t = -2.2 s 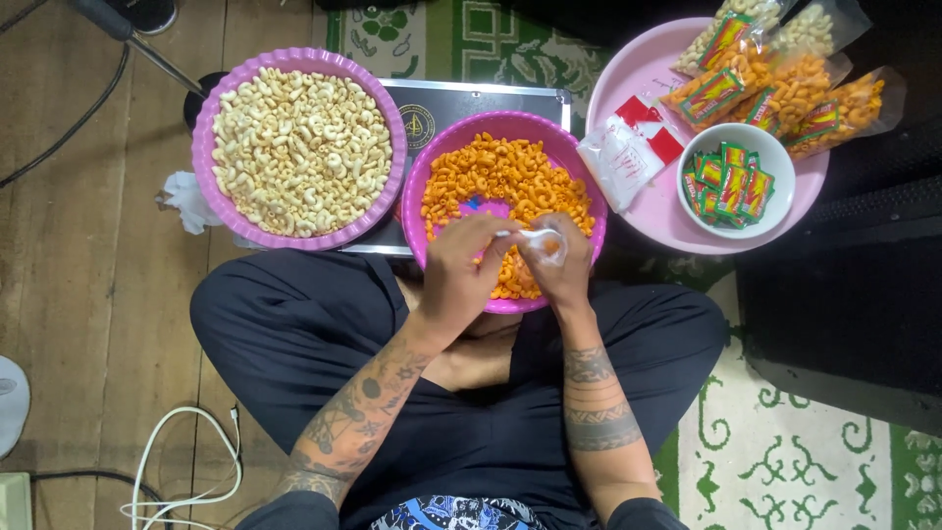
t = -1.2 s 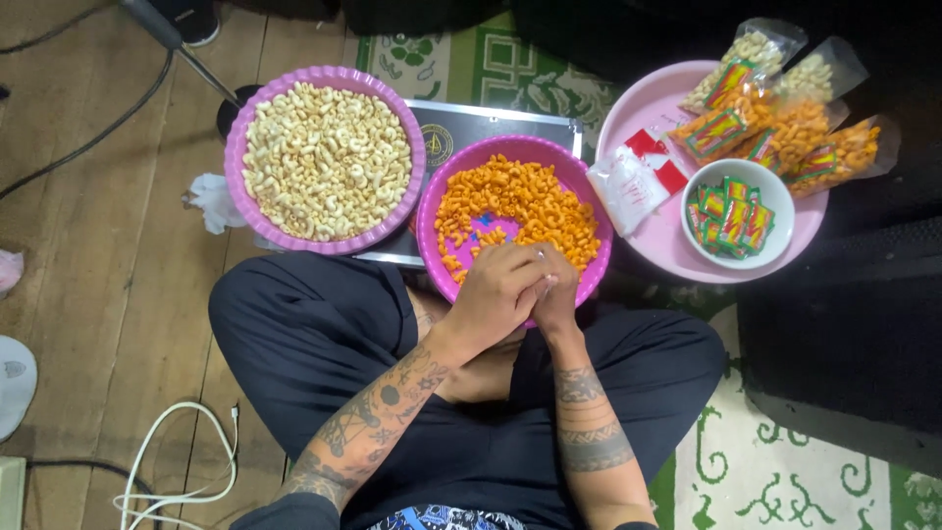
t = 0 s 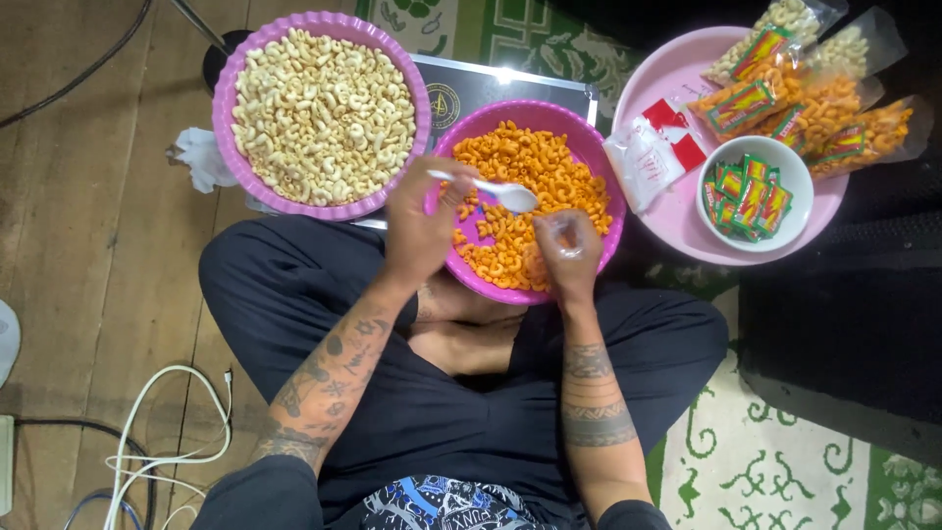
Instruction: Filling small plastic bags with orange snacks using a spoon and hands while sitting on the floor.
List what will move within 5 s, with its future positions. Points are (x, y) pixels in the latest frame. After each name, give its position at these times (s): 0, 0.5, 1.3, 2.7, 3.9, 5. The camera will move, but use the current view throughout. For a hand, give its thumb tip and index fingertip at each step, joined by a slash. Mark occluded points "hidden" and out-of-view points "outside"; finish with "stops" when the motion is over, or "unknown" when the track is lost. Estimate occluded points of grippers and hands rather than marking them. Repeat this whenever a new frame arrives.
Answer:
white plastic spoon: (489, 187) (489, 202) (472, 196) (462, 169) (466, 212) (488, 217)
left hand: (468, 178)/(476, 178) (476, 192)/(478, 185) (458, 184)/(458, 177) (437, 159)/(446, 160) (452, 194)/(458, 189) (472, 205)/(476, 197)

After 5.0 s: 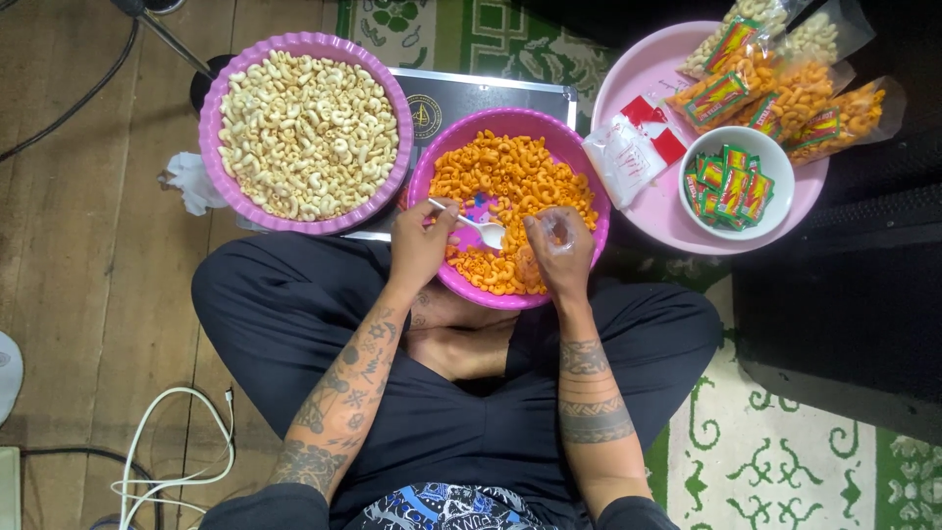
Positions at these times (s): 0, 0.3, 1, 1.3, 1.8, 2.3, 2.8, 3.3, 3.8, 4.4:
white plastic spoon: (471, 222) (473, 221) (513, 213) (526, 239) (525, 231) (502, 228) (451, 203) (456, 221) (467, 228) (480, 201)
left hand: (454, 211)/(458, 204) (446, 207)/(452, 201) (500, 211)/(504, 203) (525, 240)/(539, 233) (542, 246)/(531, 228) (530, 243)/(538, 238) (452, 179)/(473, 181) (447, 206)/(446, 197) (452, 211)/(451, 207) (458, 183)/(450, 180)
right hand: (525, 218)/(537, 215) (525, 217)/(538, 214) (513, 225)/(535, 218) (509, 240)/(528, 220) (523, 232)/(550, 210) (517, 232)/(527, 232) (523, 223)/(538, 226) (532, 222)/(545, 228) (533, 221)/(544, 226) (515, 232)/(532, 227)

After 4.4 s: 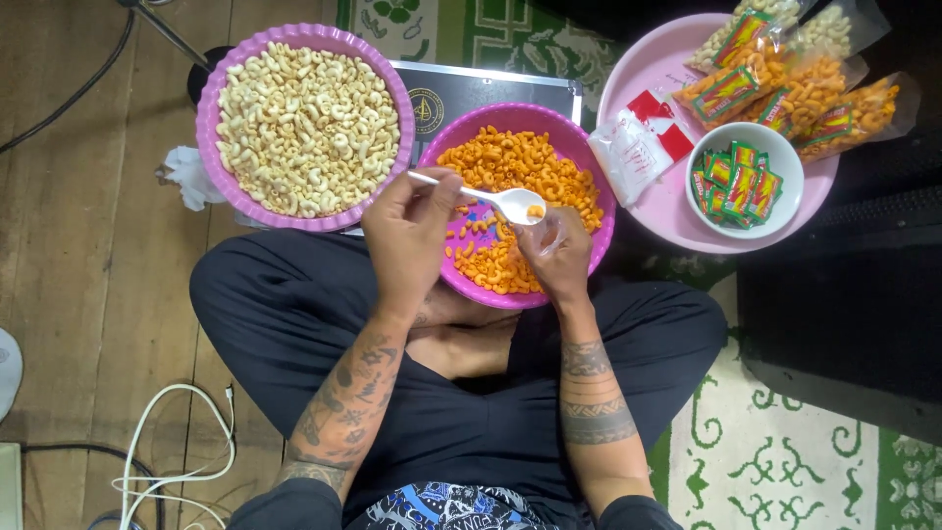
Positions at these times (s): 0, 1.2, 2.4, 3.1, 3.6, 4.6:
white plastic spoon: (483, 194) (454, 208) (525, 229) (521, 251) (515, 238) hidden
small clear plastic snack bag: (546, 240) (537, 242) (537, 242) (526, 258) (539, 241) (536, 236)
left hand: (460, 176)/(452, 172) (514, 223)/(532, 205) (521, 231)/(535, 216) (537, 252)/(539, 248) (504, 240)/(512, 237) (525, 224)/(524, 220)
right hand: (517, 225)/(534, 220) (513, 233)/(532, 230) (527, 221)/(535, 221) (506, 235)/(518, 242) (530, 227)/(545, 233) (518, 277)/(589, 212)

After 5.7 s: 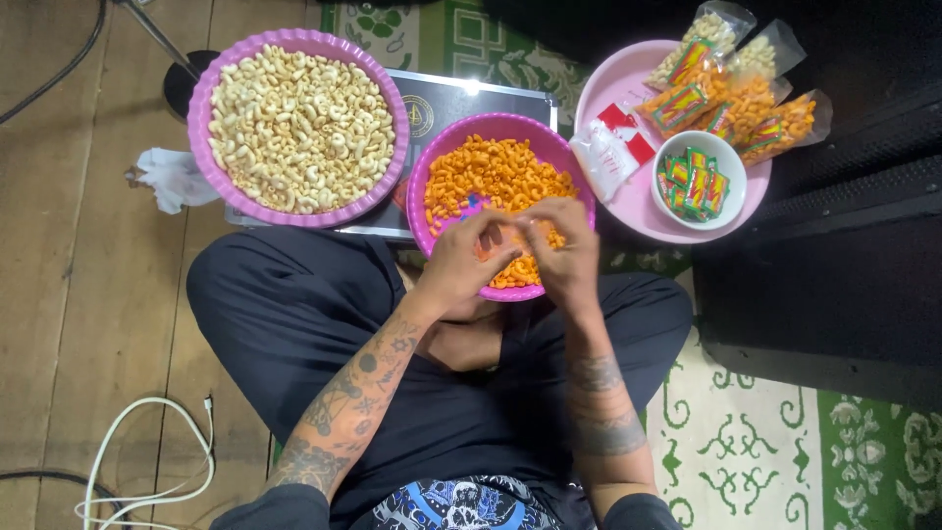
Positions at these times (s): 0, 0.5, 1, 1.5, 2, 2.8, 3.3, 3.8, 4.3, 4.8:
white plastic spoon: hidden (442, 302) (448, 306) (607, 218) (569, 231) (581, 231) (600, 220) (512, 256) (546, 235) (566, 227)
small clear plastic snack bag: (508, 240) (504, 218) (499, 219) (496, 206) (464, 211) (475, 232) (484, 227) (493, 249) (518, 247) (515, 234)
left hand: (514, 255)/(513, 225) (494, 224)/(490, 211) (482, 225)/(479, 216) (494, 222)/(455, 169) (499, 218)/(488, 196) (487, 218)/(497, 223) (499, 254)/(488, 230) (514, 266)/(508, 242) (512, 296)/(511, 225) (509, 272)/(506, 236)
right hand: (517, 225)/(520, 219) (501, 284)/(504, 283) (462, 284)/(459, 272) (632, 222)/(636, 224) (610, 234)/(596, 232) (632, 237)/(616, 233) (662, 234)/(641, 229) (548, 260)/(539, 254) (598, 235)/(585, 234) (635, 239)/(612, 230)

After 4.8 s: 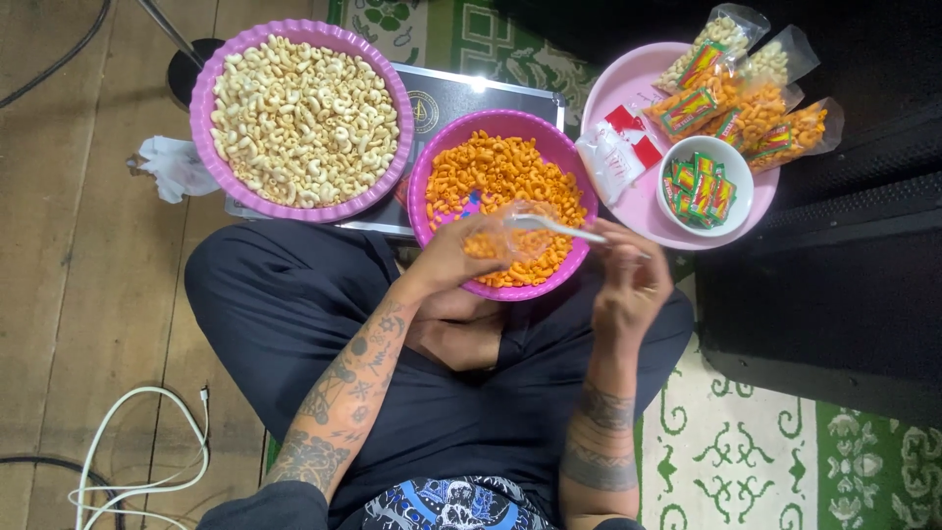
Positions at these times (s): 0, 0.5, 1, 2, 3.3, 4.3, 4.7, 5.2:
white plastic spoon: (562, 228) (554, 234) (561, 239) (573, 236) (523, 252) (574, 242) (549, 247) (597, 251)
small clear plastic snack bag: (509, 236) (458, 189) (481, 217) (483, 216) (497, 244) (442, 182) (464, 193) (488, 230)
left hand: (503, 274)/(501, 237) (464, 223)/(444, 189) (468, 230)/(454, 202) (462, 234)/(454, 203) (488, 246)/(481, 220) (467, 206)/(446, 180) (471, 222)/(456, 192) (472, 238)/(461, 209)
right hand: (630, 242)/(608, 233) (584, 240)/(578, 239) (584, 244)/(577, 245) (620, 247)/(606, 243) (534, 259)/(544, 255) (599, 250)/(597, 244) (590, 253)/(582, 252) (629, 264)/(626, 262)

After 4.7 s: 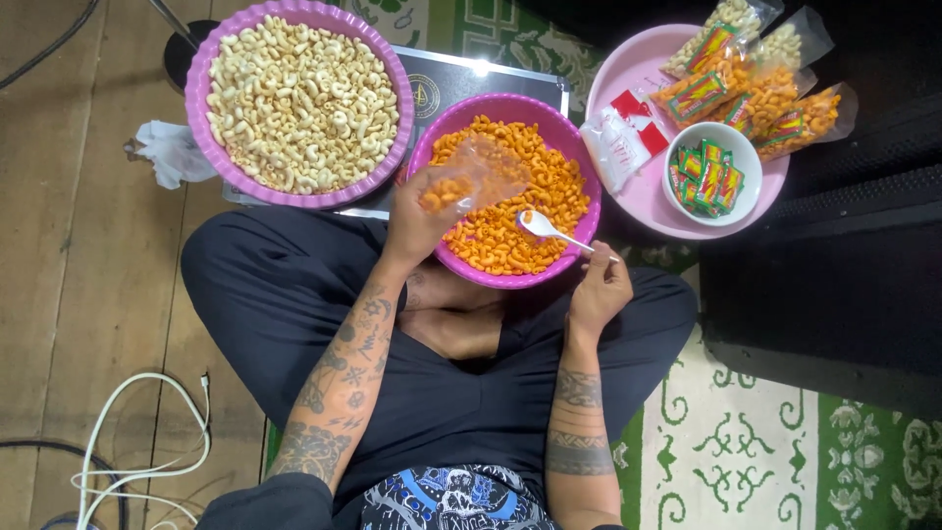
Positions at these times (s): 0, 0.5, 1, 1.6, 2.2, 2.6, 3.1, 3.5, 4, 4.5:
white plastic spoon: (559, 236) (610, 241) (528, 234) (529, 231) (518, 236) (609, 229) (557, 225) (558, 236) (606, 244) (543, 235)
small clear plastic snack bag: (473, 178) (497, 216) (494, 220) (511, 231) (504, 233) (450, 172) (474, 188) (475, 200) (488, 217) (497, 219)
left hand: (480, 208)/(464, 176) (480, 225)/(469, 194) (493, 235)/(485, 198) (508, 246)/(503, 210) (506, 248)/(501, 211) (467, 192)/(451, 181) (478, 206)/(458, 179) (475, 215)/(456, 183) (478, 226)/(467, 194) (497, 242)/(492, 202)
right hand: (602, 242)/(593, 241) (643, 256)/(640, 253) (573, 256)/(570, 252) (563, 245)/(554, 247) (555, 250)/(549, 248) (648, 251)/(638, 245) (588, 233)/(582, 234) (598, 243)/(588, 243) (673, 253)/(648, 246) (584, 254)/(567, 252)

